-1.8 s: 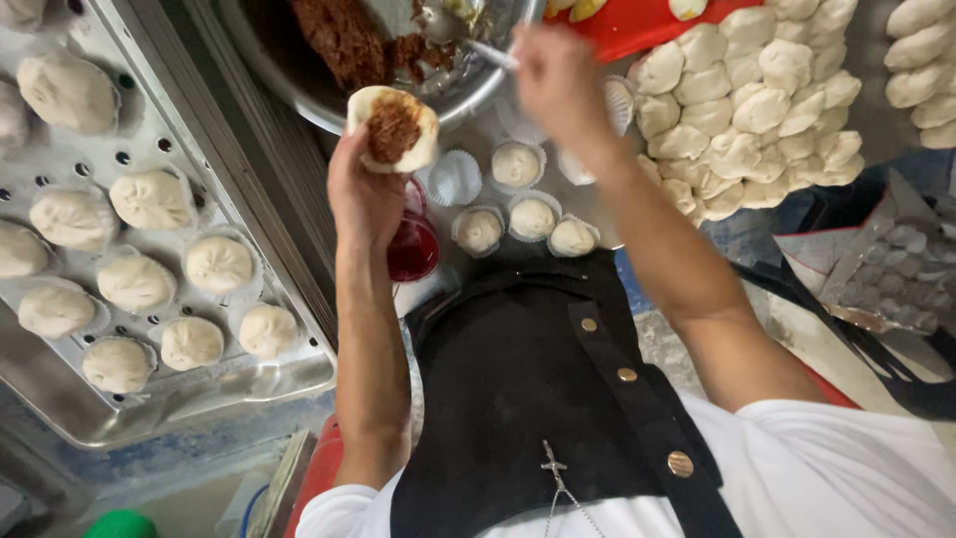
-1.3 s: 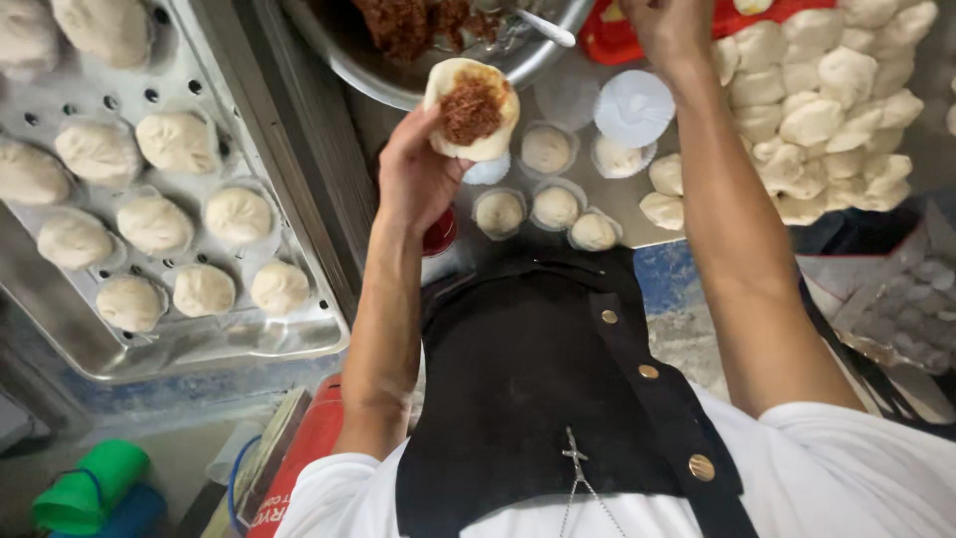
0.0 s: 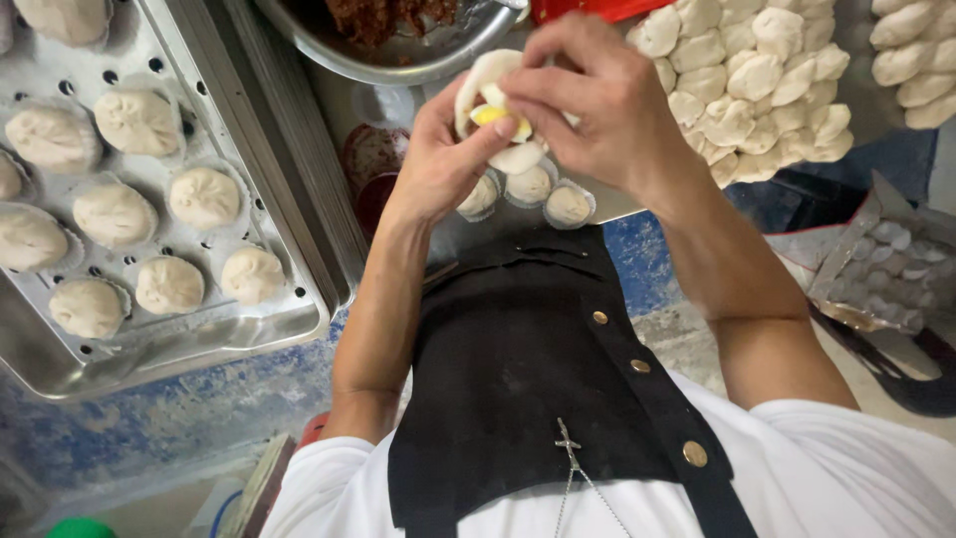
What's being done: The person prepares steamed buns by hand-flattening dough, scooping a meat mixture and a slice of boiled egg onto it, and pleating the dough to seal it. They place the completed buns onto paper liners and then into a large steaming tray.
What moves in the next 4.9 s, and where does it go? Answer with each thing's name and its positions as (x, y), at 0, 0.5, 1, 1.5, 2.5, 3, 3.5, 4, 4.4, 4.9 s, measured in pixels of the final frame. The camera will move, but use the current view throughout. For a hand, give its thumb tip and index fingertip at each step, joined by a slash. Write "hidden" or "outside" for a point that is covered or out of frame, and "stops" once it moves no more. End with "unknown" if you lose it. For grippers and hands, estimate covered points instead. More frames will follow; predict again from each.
filled dough bun: (497, 105) (473, 80) (489, 97) (494, 121) (489, 93) (486, 108) (491, 111) (476, 98) (464, 95) (464, 135)
boiled egg slice: (497, 117) (474, 90) (482, 109) (479, 122) hidden hidden hidden hidden hidden hidden
left hand: (506, 120)/(508, 67) (488, 103)/(466, 55) (498, 120)/(491, 67) (494, 127)/(504, 81) (477, 106)/(460, 48) (476, 115)/(467, 53) (475, 125)/(484, 74) (329, 106)/(353, 51) (374, 116)/(359, 27) (397, 139)/(480, 95)
right hand: (528, 100)/(519, 80) (511, 110)/(525, 91) (530, 106)/(547, 69) (519, 135)/(524, 101) (504, 113)/(518, 86) (497, 122)/(509, 98) (489, 137)/(499, 109) (479, 125)/(491, 90) (488, 111)/(491, 103) (497, 154)/(498, 119)

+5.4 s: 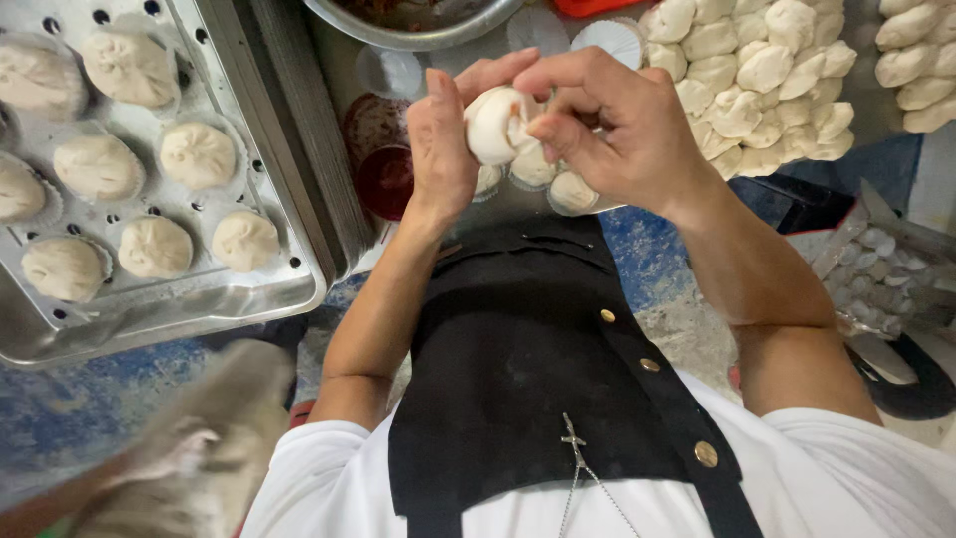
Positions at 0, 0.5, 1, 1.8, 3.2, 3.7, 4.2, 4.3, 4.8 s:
filled dough bun: (500, 126) (460, 120) (441, 119) (451, 137) (498, 124) (469, 96) (484, 148) (496, 147) (632, 116)
white paper liner: (459, 111) (459, 111) (459, 111) (459, 111) (459, 111) (459, 111) (468, 156) (482, 159) (631, 118)
left hand: (432, 78)/(526, 58) (392, 75)/(487, 52) (374, 85)/(461, 55) (399, 76)/(499, 87) (411, 112)/(401, 54) (359, 129)/(360, 93) (420, 92)/(472, 114) (420, 85)/(467, 115) (414, 82)/(400, 53)
right hand: (533, 126)/(526, 85) (708, 17)/(743, 1) (516, 105)/(505, 96) (481, 145)/(491, 124) (498, 154)/(497, 92) (477, 106)/(458, 81) (477, 176)/(471, 126) (486, 175)/(481, 125) (597, 144)/(639, 94)

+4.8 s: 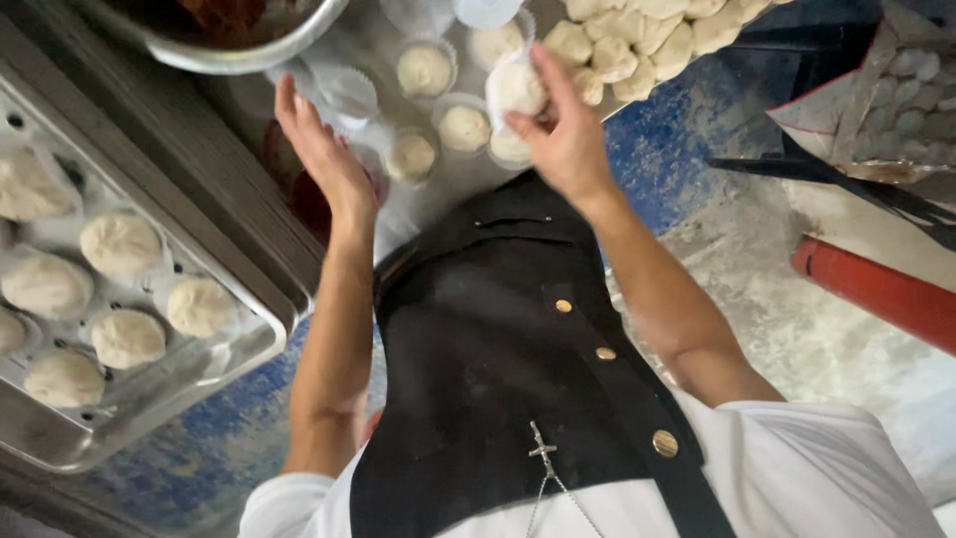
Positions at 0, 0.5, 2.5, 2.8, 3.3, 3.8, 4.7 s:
filled dough bun: (518, 87) (600, 49) outside stops
white paper liner: (509, 93) (593, 51) outside stops
flattened dough piece: hidden hidden (345, 147) (359, 194) (388, 209) (294, 98) (274, 79)
left hand: (304, 110)/(291, 82) (523, 116)/(495, 70) (256, 104)/outside (251, 106)/(337, 41) (385, 206)/(402, 191) (300, 95)/(290, 78) (272, 74)/(274, 62)
right hand: (506, 119)/(534, 55) (591, 71)/(607, 29) (257, 121)/(259, 12) (350, 154)/(327, 101) unknown

